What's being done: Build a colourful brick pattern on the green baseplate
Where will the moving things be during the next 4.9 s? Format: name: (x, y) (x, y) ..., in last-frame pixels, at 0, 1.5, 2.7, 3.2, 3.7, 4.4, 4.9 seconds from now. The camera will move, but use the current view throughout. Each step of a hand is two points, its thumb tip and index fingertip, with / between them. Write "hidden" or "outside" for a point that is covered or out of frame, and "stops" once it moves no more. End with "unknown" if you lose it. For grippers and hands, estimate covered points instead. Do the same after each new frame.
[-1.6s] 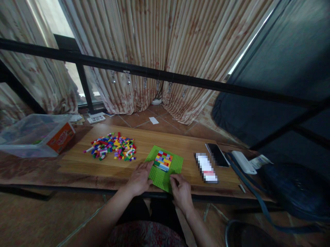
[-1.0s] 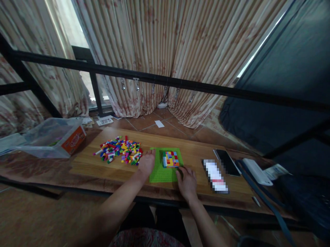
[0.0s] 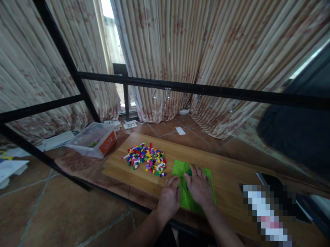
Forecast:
red brick: hidden hidden hidden hidden outside (191, 172) (192, 173)
left hand: (177, 189)/(182, 181) (138, 152)/(140, 152) unknown

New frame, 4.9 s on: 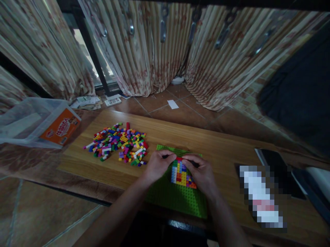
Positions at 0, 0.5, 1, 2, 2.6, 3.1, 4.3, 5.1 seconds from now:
yellow brick: hidden hidden hidden hidden (136, 146) (174, 161) (175, 159) (175, 162)
left hand: (175, 155)/(178, 159) (174, 156)/(177, 159) (147, 156)/(153, 153) (119, 142)/(126, 140) (137, 149)/(138, 150) (175, 161)/(174, 159) (174, 159)/(175, 154) (153, 147)/(156, 144)
right hand: (183, 160)/(182, 159) (182, 160)/(180, 159) (190, 162)/(188, 157) (191, 162)/(188, 160) (195, 160)/(188, 158) (194, 159)/(187, 159) (191, 160)/(187, 157) (191, 161)/(187, 158)

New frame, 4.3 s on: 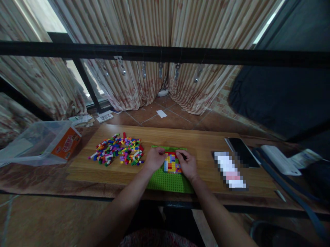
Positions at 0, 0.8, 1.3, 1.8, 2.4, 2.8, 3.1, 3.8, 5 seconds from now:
long red brick: (124, 135) (124, 135) hidden hidden (165, 160) (157, 167) (137, 171) (136, 171) (136, 168)
white brick: hidden hidden hidden hidden hidden hidden hidden (137, 156) (171, 154)
left hand: (165, 155)/(166, 152) (147, 148)/(150, 146) (127, 134)/(125, 134) unknown
right hand: (177, 153)/(175, 152) (177, 153)/(175, 153) (177, 154)/(175, 153) (177, 153)/(175, 152) (178, 153)/(175, 152) (178, 153)/(175, 153) (173, 149)/(172, 150) (138, 156)/(136, 158) (173, 154)/(171, 156)

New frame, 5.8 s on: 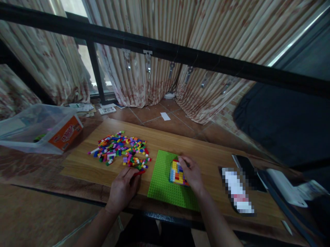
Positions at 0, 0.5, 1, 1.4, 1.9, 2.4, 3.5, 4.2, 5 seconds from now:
long red brick: (140, 173) (142, 173) (161, 178) (176, 170) (177, 170) hidden hidden hidden hidden
left hand: (139, 176)/(140, 174) (140, 175)/(140, 174) (161, 180)/(164, 177) (177, 172)/(176, 171) (178, 173)/(178, 176) (180, 175)/(181, 172) (180, 170)/(175, 159) (180, 168)/(173, 159) (175, 167)/(174, 160)
right hand: (180, 159)/(178, 159) (178, 161)/(176, 162) (199, 167)/(192, 168) (202, 177)/(195, 176) stops

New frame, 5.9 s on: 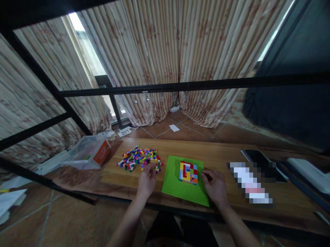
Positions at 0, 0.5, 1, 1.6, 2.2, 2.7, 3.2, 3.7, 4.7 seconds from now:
left hand: (153, 171)/(156, 165) (155, 159)/(159, 159) (155, 158)/(158, 158) (187, 165)/(191, 166) (189, 166)/(191, 169) (188, 167)/(192, 169) (186, 167)/(189, 167) (185, 165)/(186, 161) (187, 165)/(188, 164)
right hand: (203, 175)/(202, 174) (204, 175)/(202, 175) (205, 175)/(202, 175) (205, 175)/(202, 175) (205, 175)/(202, 175) (206, 175)/(202, 175) (205, 175)/(202, 175) (205, 174)/(202, 175) (197, 165)/(196, 167)

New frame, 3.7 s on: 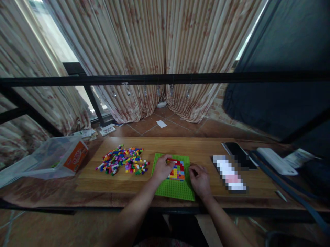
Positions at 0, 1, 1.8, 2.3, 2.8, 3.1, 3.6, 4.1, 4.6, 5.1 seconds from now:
left hand: (172, 163)/(173, 158) (174, 162)/(175, 160) (154, 172)/(158, 170) (112, 179)/(114, 175) (98, 172)/(98, 164) (103, 173)/(105, 164) (108, 173)/(114, 164) (103, 173)/(106, 164) (94, 176)/(91, 168) (96, 175)/(96, 167)
right hand: (191, 170)/(188, 170) (183, 161)/(182, 163) (195, 162)/(192, 166) (154, 181)/(150, 180) (129, 172)/(126, 171) (116, 172)/(111, 168) (126, 168)/(124, 168) (126, 170)/(123, 171) (123, 169)/(120, 168) (115, 176)/(112, 175)

